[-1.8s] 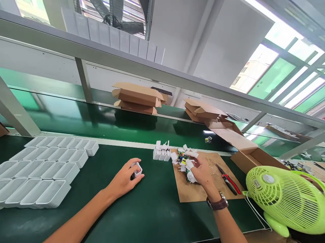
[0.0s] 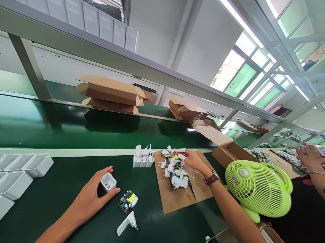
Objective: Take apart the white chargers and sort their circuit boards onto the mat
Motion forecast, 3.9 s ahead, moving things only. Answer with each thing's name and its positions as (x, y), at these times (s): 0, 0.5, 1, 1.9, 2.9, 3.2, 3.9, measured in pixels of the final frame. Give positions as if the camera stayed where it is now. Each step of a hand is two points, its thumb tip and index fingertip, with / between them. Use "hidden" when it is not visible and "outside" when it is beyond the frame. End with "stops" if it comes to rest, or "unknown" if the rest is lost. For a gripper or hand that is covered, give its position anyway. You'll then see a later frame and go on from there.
white charger shell: (108, 183) (106, 182) (107, 179) (106, 179) (112, 186) stops
circuit board with white plug cap: (128, 202) (129, 199) (128, 201) (124, 189) (122, 184) (122, 183) (119, 184)
left hand: (116, 185)/(110, 168) (111, 184)/(108, 167) (110, 185)/(107, 166) (109, 186)/(106, 166) (109, 190)/(117, 171) (110, 191)/(117, 171) (112, 192)/(116, 169)
right hand: (178, 156)/(177, 152) (128, 206)/(128, 198) (133, 210)/(126, 187) (134, 191)/(125, 178) (134, 190)/(125, 176) (134, 189)/(125, 177) (127, 192)/(118, 184)

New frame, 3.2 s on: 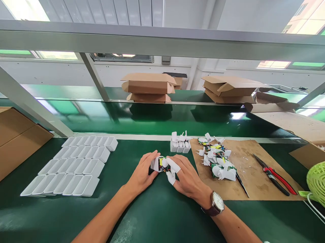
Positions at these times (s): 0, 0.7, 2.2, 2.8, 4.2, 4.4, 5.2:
white charger shell: (156, 164) (158, 164) (157, 167) (156, 166) (156, 156) (158, 149) (168, 146)
circuit board with white plug cap: (163, 163) (161, 164) (156, 167) (155, 167) (154, 153) (156, 145) hidden
left hand: (155, 168)/(159, 153) (157, 169)/(157, 152) (158, 169)/(154, 151) (158, 169)/(155, 152) (156, 161)/(150, 146) (158, 152)/(152, 139) unknown
right hand: (174, 170)/(165, 158) (168, 171)/(161, 163) (166, 171)/(160, 166) (166, 172)/(160, 166) (177, 160)/(175, 148) (186, 153)/(191, 140) (177, 164)/(175, 152)

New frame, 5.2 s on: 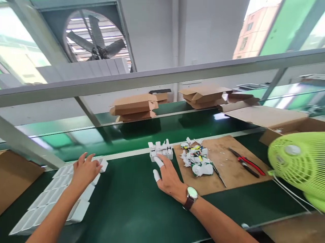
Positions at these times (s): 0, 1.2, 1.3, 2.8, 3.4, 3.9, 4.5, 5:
circuit board with white plug cap: hidden (200, 150) (195, 153) (151, 189) (146, 171) stops
right hand: (159, 170)/(155, 159) (203, 156)/(199, 150) (195, 158)/(190, 153) (161, 186)/(152, 185) (154, 176)/(146, 164) (153, 179)/(144, 166) (155, 179)/(147, 173) (157, 180)/(148, 173)

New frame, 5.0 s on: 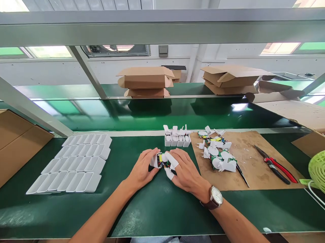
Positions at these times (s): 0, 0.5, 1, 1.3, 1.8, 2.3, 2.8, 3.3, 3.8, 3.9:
white charger shell: (155, 161) (157, 162) (159, 161) (159, 160) (163, 159) (161, 162) (163, 160) (164, 162) (159, 160) (156, 160)
circuit board with white plug cap: (162, 159) (163, 161) (159, 159) (158, 156) (164, 156) (160, 159) (166, 151) (165, 150) (164, 149) (161, 149)
left hand: (157, 164)/(158, 149) (158, 167)/(160, 150) (157, 163)/(157, 148) (156, 163)/(152, 144) (158, 165)/(149, 144) (154, 160)/(156, 154) (164, 171)/(154, 148) (161, 169)/(155, 151) (162, 166)/(155, 148) (160, 164)/(154, 147)
right hand: (173, 168)/(164, 160) (168, 169)/(162, 161) (166, 167)/(160, 161) (167, 165)/(161, 159) (168, 165)/(162, 163) (166, 165)/(163, 159) (168, 157)/(163, 153) (165, 158)/(159, 159) (163, 161)/(161, 153) (163, 162)/(160, 154)

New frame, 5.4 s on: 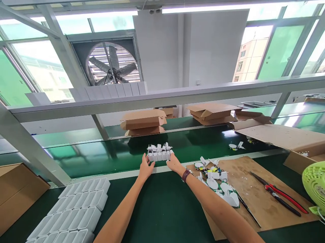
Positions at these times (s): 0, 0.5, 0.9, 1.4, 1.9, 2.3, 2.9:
row of white chargers: (159, 153) (151, 163) stops
white charger shell: outside outside (84, 242) (155, 197) (153, 196) (149, 195) (148, 195)
circuit board with white plug cap: hidden hidden hidden (225, 198) (187, 205) (156, 198) (162, 206)
left hand: (154, 160)/(146, 152) (114, 203)/(110, 194) outside (153, 203)/(151, 206) (154, 203)/(152, 206) (150, 200)/(150, 203) (150, 199)/(148, 187)
right hand: (166, 161)/(165, 154) (200, 166)/(198, 156) (221, 192)/(215, 188) (236, 206)/(222, 202) (195, 198)/(190, 182) (169, 199)/(164, 187) (167, 195)/(163, 195)

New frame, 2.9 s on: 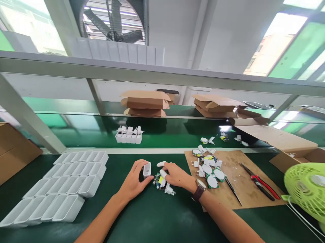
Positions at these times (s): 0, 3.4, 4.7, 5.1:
white charger shell: (147, 170) hidden (148, 170) (154, 184)
circuit board with white plug cap: (160, 181) (163, 183) (165, 171) (169, 168)
right hand: (164, 172)/(160, 172) (217, 156)/(212, 147) (171, 177)/(165, 167) (173, 172)/(171, 161)

